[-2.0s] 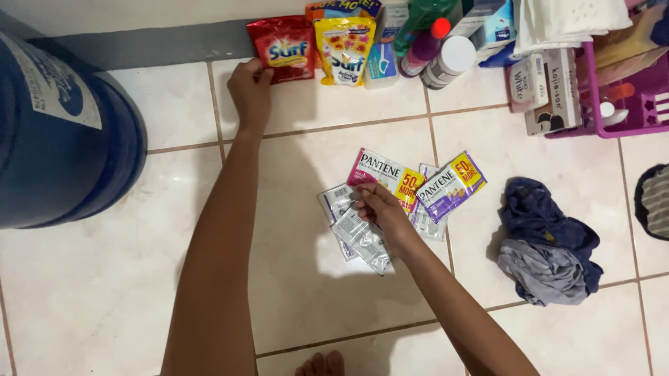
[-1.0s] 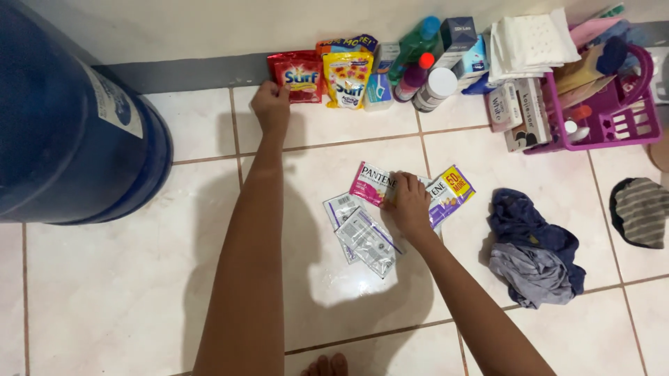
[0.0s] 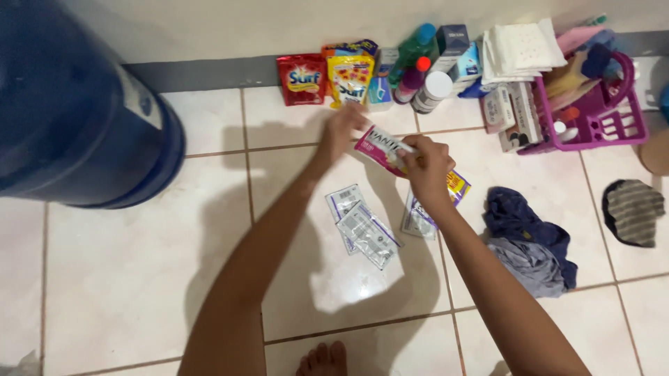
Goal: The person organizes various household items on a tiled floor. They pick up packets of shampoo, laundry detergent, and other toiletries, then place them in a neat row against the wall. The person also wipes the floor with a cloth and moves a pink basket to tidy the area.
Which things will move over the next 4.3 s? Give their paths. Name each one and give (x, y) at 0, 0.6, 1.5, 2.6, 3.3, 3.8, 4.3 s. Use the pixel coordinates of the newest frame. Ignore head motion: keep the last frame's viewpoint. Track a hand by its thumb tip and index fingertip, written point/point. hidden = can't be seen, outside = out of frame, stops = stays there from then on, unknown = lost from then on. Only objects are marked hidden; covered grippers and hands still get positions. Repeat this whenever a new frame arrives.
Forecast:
pink Pantene sachet: (388, 151) (349, 179) (239, 89) (251, 89) stops
purple Pantene sachet: (448, 190) (448, 190) (448, 190) (443, 197) (443, 195) (389, 169) (367, 157)
left hand: (356, 110)/(359, 108) (327, 164)/(326, 164) (212, 93)/(211, 88) (256, 120)/(246, 114) (372, 159)/(370, 151) (379, 168)/(384, 148) (341, 157)/(339, 144)
right hand: (401, 153)/(404, 147) (371, 180)/(373, 181) (373, 169)/(370, 167) (408, 206)/(422, 191) (452, 191)/(450, 193) (428, 184)/(420, 170) (388, 180)/(387, 176)

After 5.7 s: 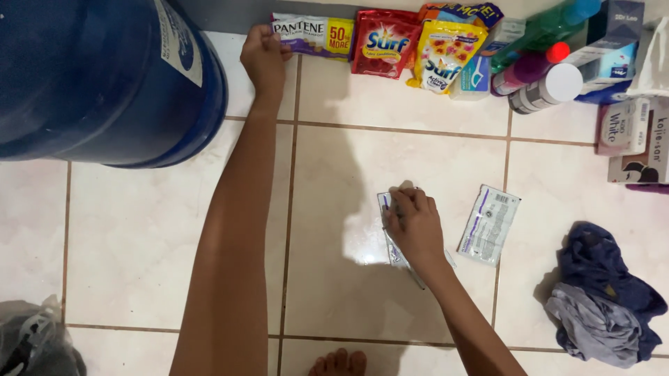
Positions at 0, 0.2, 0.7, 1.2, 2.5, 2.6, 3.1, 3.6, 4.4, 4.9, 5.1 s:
purple Pantene sachet: (417, 251) (417, 251) (409, 251) (409, 249) (429, 163) (432, 167) (431, 156) (324, 62) (314, 39) (310, 45) (310, 45)
purple Pantene sachet: (392, 227) (392, 227) (392, 227) (392, 227) (392, 227) (392, 227) (392, 227) (392, 227) (400, 218) (408, 225) (408, 227)
left hand: (276, 34)/(278, 32) (280, 37)/(274, 33) (283, 31)/(273, 11) (425, 122)/(434, 104) (426, 168)/(435, 146) (429, 173)/(441, 151) (404, 164)/(402, 151) (296, 66)/(295, 48) (286, 43)/(278, 33) (286, 66)/(262, 47) (309, 91)/(288, 71)
right hand: (388, 214)/(393, 190) (387, 218)/(392, 192) (418, 237)/(432, 223) (403, 265)/(413, 256) (473, 191)/(468, 178) (478, 188)/(474, 175) (455, 189)/(464, 183) (397, 219)/(399, 213) (384, 230)/(393, 213) (389, 236)/(389, 215) (385, 235)/(390, 216)

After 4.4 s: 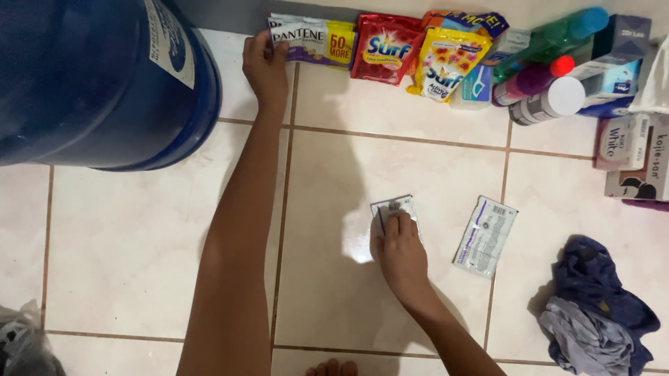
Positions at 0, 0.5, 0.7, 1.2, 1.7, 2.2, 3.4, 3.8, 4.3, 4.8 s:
purple Pantene sachet: (396, 226) (404, 233) (404, 235) (426, 243) (435, 215) (336, 117) (310, 54) (307, 65) stops
purple Pantene sachet: (485, 236) (485, 236) (485, 236) (485, 236) (485, 236) (485, 236) (486, 245) (484, 237) (424, 230) (345, 107)
left hand: (285, 46)/(276, 36) (284, 69)/(260, 50) (306, 96)/(286, 75) (436, 182)/(441, 177) (423, 191)/(420, 179) (315, 111)/(314, 100) (276, 54)/(272, 49) (268, 64)/(257, 52) (425, 213)/(433, 202) (321, 101)/(329, 96)
right hand: (380, 238)/(389, 221) (385, 244)/(385, 223) (381, 244)/(386, 225) (440, 238)/(440, 219) (457, 240)/(451, 235) (449, 230)/(444, 226) (467, 252)/(479, 226) (494, 241)/(498, 224) (441, 240)/(436, 221) (426, 234)/(420, 222)

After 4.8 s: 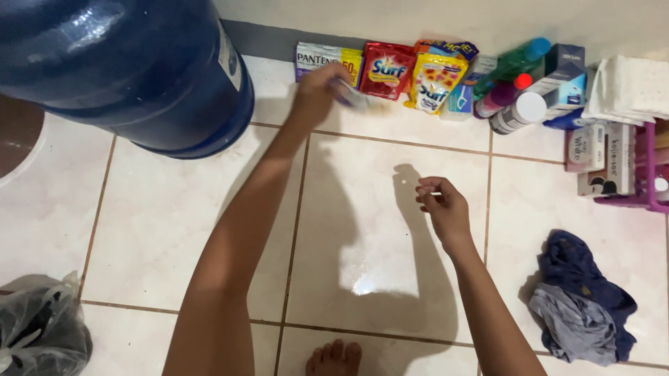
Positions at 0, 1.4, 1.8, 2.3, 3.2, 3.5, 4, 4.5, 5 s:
purple Pantene sachet: (359, 99) (334, 62) (332, 63) (329, 67) (343, 83) stops
navy and grey cloth bundle: (581, 300) (581, 300) (581, 300) (581, 300) (579, 299) (575, 300) outside outside outside
round grey striped cloth: outside outside outside outside outside outside outside outside (522, 222)
left hand: (341, 88)/(348, 82) (305, 59)/(304, 54) (306, 56)/(304, 51) (307, 60)/(304, 54) (446, 190)/(446, 168) (519, 238)/(525, 212) (594, 282)/(601, 256) (641, 314)/(653, 291) (544, 251)/(527, 226)
right hand: (424, 193)/(419, 184) (413, 114)/(413, 112) (418, 156)/(412, 155) (468, 228)/(468, 216) (605, 305)/(615, 272) (599, 314)/(597, 281) outside outside (587, 293)/(597, 270)

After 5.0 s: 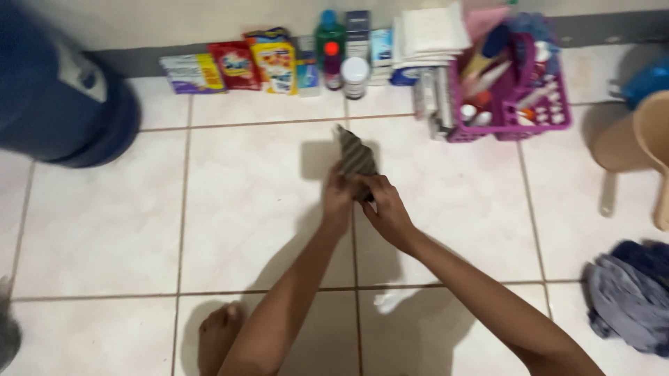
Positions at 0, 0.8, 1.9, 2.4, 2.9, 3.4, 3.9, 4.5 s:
round grey striped cloth: (358, 163) (322, 178) (449, 179) (437, 169) (366, 171) (352, 159) (499, 199) (504, 198)
left hand: (352, 178)/(343, 161) (334, 185)/(320, 165) (460, 187)/(466, 170) (460, 162)/(472, 159) (370, 176)/(380, 159) (376, 172)/(363, 145) (526, 205)/(510, 185) (468, 198)/(470, 187)
right hand: (366, 201)/(362, 178) (517, 213)/(523, 198) (535, 224)/(545, 209) (513, 211)/(518, 198) (414, 163)/(416, 153) (542, 216)/(556, 216) (563, 236)/(568, 216) (508, 220)/(509, 201)

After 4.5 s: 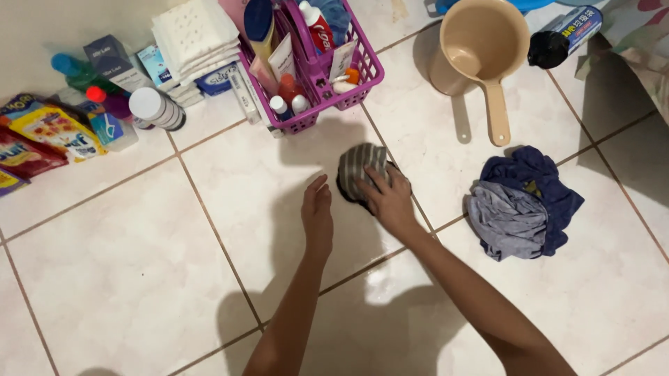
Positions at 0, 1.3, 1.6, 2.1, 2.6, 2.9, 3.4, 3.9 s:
round grey striped cloth: (365, 174) (505, 104) (516, 116) stops
left hand: (326, 193)/(326, 180) (279, 169)/(282, 159) (243, 178)/(238, 164) (153, 229)/(139, 206) (9, 294)/outside outside (107, 268)/(17, 258) (141, 253)/(64, 236)
right hand: (374, 196)/(364, 179) (491, 125)/(497, 105) (414, 155)/(432, 140) (230, 137)/(252, 97) (178, 175)/(177, 131) (170, 173)/(157, 121) (184, 197)/(178, 148) (193, 200)/(189, 154)

